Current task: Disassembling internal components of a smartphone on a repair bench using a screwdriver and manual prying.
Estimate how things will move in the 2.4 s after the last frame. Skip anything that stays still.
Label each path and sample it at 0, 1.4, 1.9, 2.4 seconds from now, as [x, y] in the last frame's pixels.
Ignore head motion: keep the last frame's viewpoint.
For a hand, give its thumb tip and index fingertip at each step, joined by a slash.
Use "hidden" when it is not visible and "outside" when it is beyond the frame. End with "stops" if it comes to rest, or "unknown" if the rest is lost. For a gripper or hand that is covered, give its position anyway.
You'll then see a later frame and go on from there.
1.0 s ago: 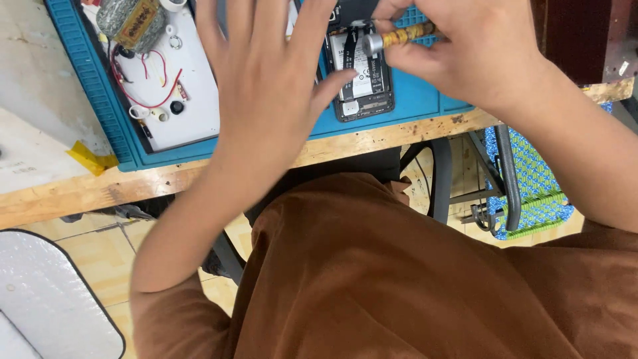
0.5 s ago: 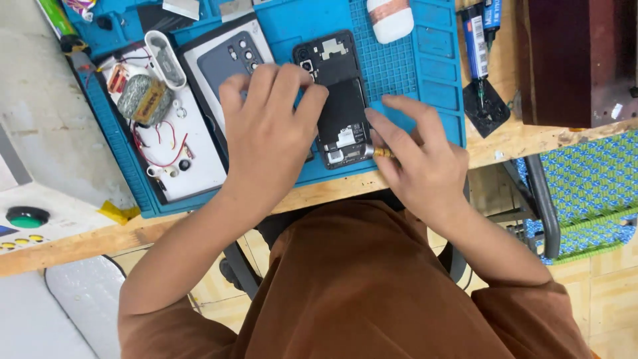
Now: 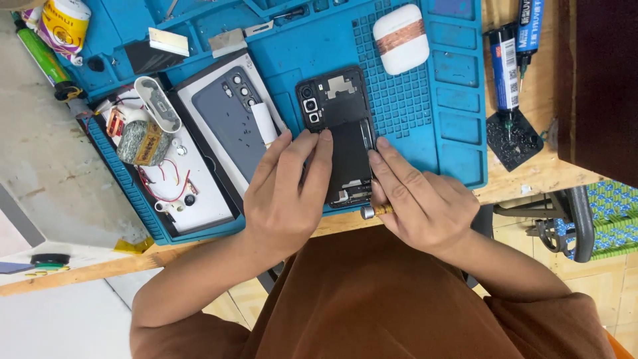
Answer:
orange-handled screwdriver with silver cap: [383, 209] [415, 229] hidden hidden
black motherboard cover with graphite sheet: [342, 125] [140, 107] [168, 155] [186, 187]
left hand: [326, 144]/[326, 136] [122, 127]/[121, 140] [150, 168]/[166, 185] [166, 196]/[179, 204]
right hand: [375, 179]/[371, 153] [409, 194]/[398, 176] unknown

